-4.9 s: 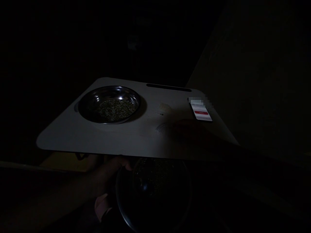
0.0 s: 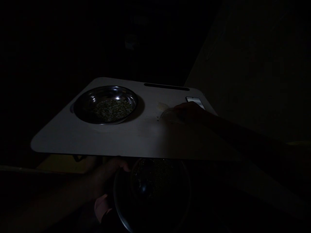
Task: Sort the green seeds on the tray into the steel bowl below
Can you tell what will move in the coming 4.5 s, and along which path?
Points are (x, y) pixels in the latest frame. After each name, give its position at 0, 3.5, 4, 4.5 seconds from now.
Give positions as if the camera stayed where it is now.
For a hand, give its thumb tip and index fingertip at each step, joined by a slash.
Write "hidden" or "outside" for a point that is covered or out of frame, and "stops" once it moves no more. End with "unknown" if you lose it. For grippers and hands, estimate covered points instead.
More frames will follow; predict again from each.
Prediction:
clear plastic semicircular scraper: (169, 115) (153, 151) (153, 123) (163, 110)
right hand: (177, 113)/(172, 113) (160, 146)/(153, 146) (159, 121)/(159, 127) (169, 110)/(168, 115)

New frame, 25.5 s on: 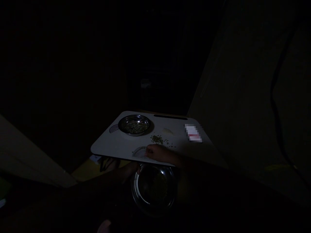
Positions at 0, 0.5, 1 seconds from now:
clear plastic semicircular scraper: (140, 152) (141, 147) (153, 141)
right hand: (146, 155)/(147, 154) (142, 151)/(146, 151) (154, 143)/(157, 144)

